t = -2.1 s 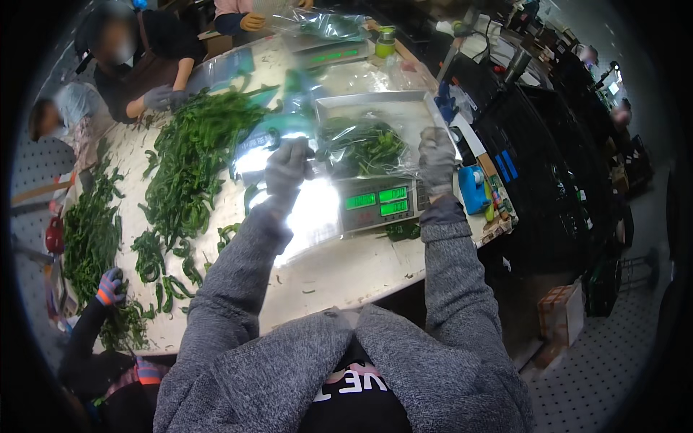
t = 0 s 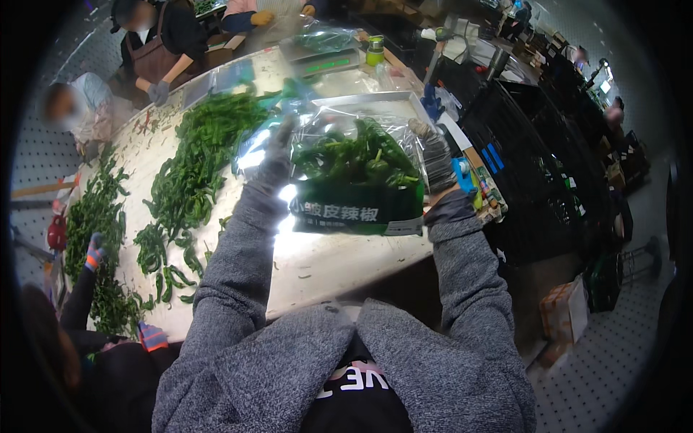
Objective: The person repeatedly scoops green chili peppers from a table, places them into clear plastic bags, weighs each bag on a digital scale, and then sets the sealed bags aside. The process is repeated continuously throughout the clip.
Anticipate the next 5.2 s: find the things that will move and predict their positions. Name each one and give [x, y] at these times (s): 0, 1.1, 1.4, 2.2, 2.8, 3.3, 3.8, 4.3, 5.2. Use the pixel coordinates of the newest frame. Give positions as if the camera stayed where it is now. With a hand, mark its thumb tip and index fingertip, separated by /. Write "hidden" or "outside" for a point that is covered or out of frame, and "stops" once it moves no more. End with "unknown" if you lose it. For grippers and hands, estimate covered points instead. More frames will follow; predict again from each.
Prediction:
clear printed bag of green peppers: [357, 173] [389, 199] [483, 160] [537, 156] hidden hidden hidden hidden hidden
clear plastic bag with blue-green label: hidden hidden hidden hidden hidden [296, 199] [284, 195] [288, 209] [279, 213]
left hand: [309, 134]/[316, 118] [371, 211]/[377, 201] [473, 203]/[467, 157] [447, 215]/[435, 199] [384, 219]/[374, 200] [286, 228]/[284, 226] [294, 221]/[292, 221] [296, 249]/[292, 251] [289, 251]/[285, 231]
right hand: [426, 122]/[414, 118] [437, 222]/[430, 207] [513, 179]/[503, 163] [558, 153]/[568, 156] [551, 121]/[551, 115] [407, 186]/[395, 172] [314, 210]/[314, 221] [307, 249]/[307, 254] [297, 244]/[289, 231]

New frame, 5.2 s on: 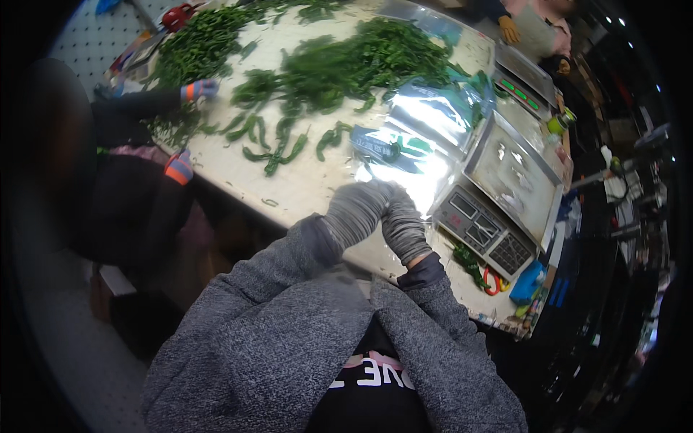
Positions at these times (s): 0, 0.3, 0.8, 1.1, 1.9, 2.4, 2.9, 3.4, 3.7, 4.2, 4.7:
clear plastic bag with blue-green label: [388, 162] [355, 157] [262, 203] [261, 208] [242, 184] [240, 205] [259, 181] [250, 178] [257, 182] [251, 184] [268, 181]
handful of green chili peppers: hidden hidden hidden hidden [325, 107] [286, 178] [253, 166] [242, 162] [244, 165] [240, 174] hidden
handful of green chili peppers: hidden hidden hidden hidden hidden hidden hidden [297, 138] [313, 150] [303, 147] hidden
left hand: [379, 203]/[392, 186] [383, 233]/[402, 212] [294, 204]/[292, 176] [230, 202]/[223, 174] [249, 204]/[253, 179] [261, 195]/[264, 157] [251, 183]/[236, 150] [241, 183]/[229, 154] [246, 180]/[232, 152] [270, 187]/[275, 151] [248, 185]/[233, 147]
right hand: [386, 203]/[390, 187] [357, 179]/[364, 149] [311, 224]/[303, 212] [378, 183]/[383, 177] [322, 122]/[319, 107] [282, 191]/[279, 164] [284, 110]/[288, 93] [305, 134]/[299, 124] [321, 136]/[319, 126] [317, 138]/[304, 129] [300, 121]/[302, 104]

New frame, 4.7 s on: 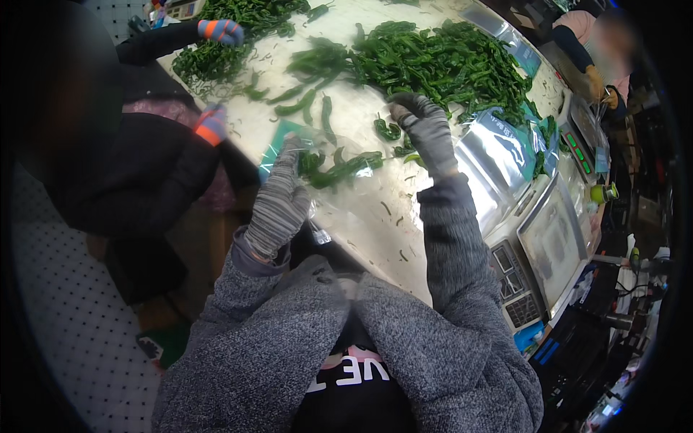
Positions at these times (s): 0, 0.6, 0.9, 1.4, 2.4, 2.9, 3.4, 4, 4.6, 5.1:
clear plastic bag with blue-green label: [316, 173] [311, 176] [303, 165] [307, 166] [308, 152] [306, 143] [314, 134] [317, 129] [311, 139] [310, 138]
handful of green chili peppers: hidden [416, 123] [345, 168] [309, 175] hidden hidden hidden hidden hidden hidden
handful of green chili peppers: hidden hidden hidden hidden [367, 194] [317, 148] [331, 146] [333, 144] [331, 151] hidden
handful of green chili peppers: hidden hidden hidden hidden hidden hidden hidden hidden [423, 117] [431, 170]
left hand: [305, 191]/[295, 140] [316, 194]/[307, 144] [313, 183]/[305, 138] [285, 174]/[280, 130] [343, 199]/[348, 159] [343, 204]/[355, 170] [341, 200]/[350, 156] [343, 202]/[357, 159] [346, 211]/[361, 170] [358, 183]/[370, 145]
right hand: [381, 129]/[384, 107] [408, 125]/[406, 117] [336, 183]/[336, 150] [361, 161]/[350, 144] [367, 217]/[363, 197] [325, 150]/[322, 141] [406, 100]/[421, 70] [392, 95]/[388, 82] [424, 94]/[428, 80] [436, 170]/[438, 144]

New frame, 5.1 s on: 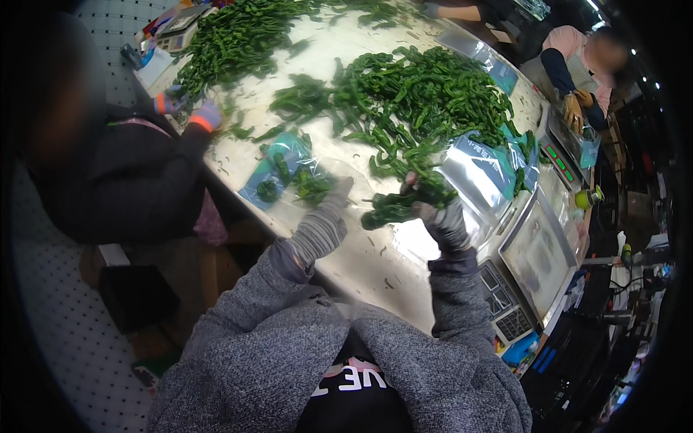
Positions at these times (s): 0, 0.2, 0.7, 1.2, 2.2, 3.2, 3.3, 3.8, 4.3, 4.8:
clear plastic bag with blue-green label: [292, 176] [289, 175] [291, 170] [292, 150] [304, 187] [303, 188] [304, 187] [292, 177] [308, 170] [303, 165]
handful of green chili peppers: [406, 202] [365, 193] [335, 183] [296, 146] hidden hidden hidden hidden hidden hidden
handful of green chili peppers: hidden hidden hidden hidden hidden [405, 163] [406, 168] [345, 206] [307, 173] hidden
left hand: [340, 218]/[350, 181] [338, 205]/[339, 167] [333, 196]/[331, 148] [290, 163]/[285, 119] [342, 254]/[354, 234] [334, 254]/[348, 219] [333, 253]/[347, 217] [326, 209]/[322, 166] [289, 202]/[299, 151] [274, 184]/[283, 131]
right hand: [411, 203]/[412, 177] [363, 203]/[376, 172] [334, 191]/[332, 164] [311, 183]/[302, 165] [363, 168]/[362, 171] [403, 153]/[403, 145] [404, 160]/[402, 151] [337, 219]/[328, 187] [317, 181]/[321, 156] [315, 165]/[330, 154]

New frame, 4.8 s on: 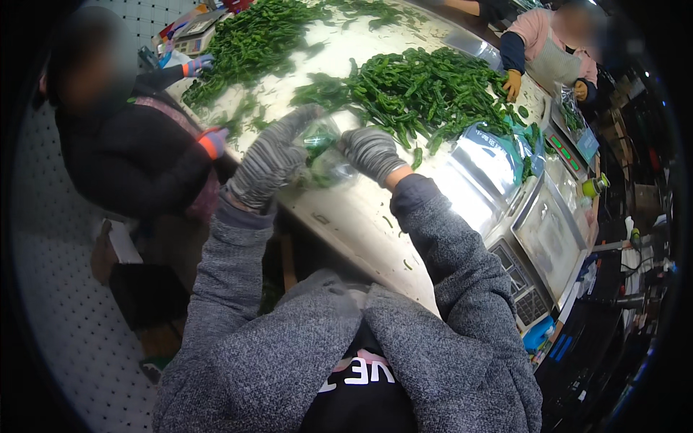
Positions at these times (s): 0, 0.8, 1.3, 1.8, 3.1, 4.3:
clear plastic bag with blue-green label: [325, 149] [560, 200] [548, 224] [542, 223] stops
left hand: [304, 151]/[312, 107] [589, 178]/[593, 188] [506, 227]/[522, 234] [515, 278]/[525, 270] [407, 144]/[416, 128] [264, 207]/[256, 182]
right hand: [338, 145]/[351, 136] [600, 244]/[602, 242] [511, 316]/[513, 314] [481, 320]/[484, 315] [463, 322]/[468, 319] [432, 275]/[437, 266]

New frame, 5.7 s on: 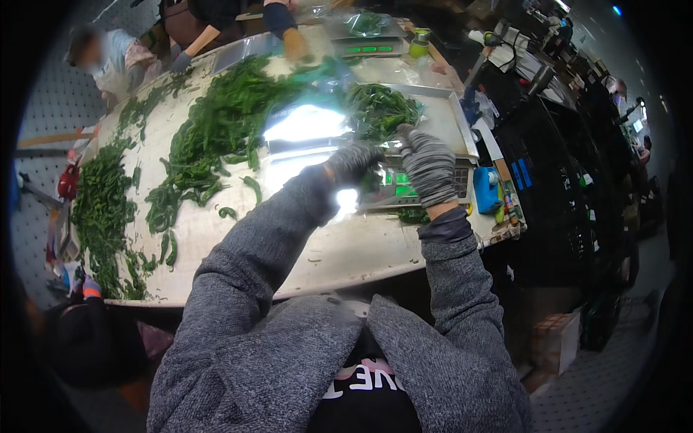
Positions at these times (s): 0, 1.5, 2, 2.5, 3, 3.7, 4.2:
thin adhesive backing strip: hidden hidden [401, 208] [348, 203] [354, 211] [360, 204] hidden
left hand: [382, 175]/[383, 164] [290, 167]/[291, 164] [323, 178]/[319, 182] [328, 185]/[327, 191] [322, 176]/[322, 180] [341, 181]/[338, 182] [323, 172]/[331, 141]
right hand: [399, 145]/[404, 135] [392, 202]/[400, 190] [439, 210]/[448, 202] [341, 210]/[348, 197] [353, 213]/[360, 203] [372, 205]/[376, 201] [528, 308]/[523, 303]

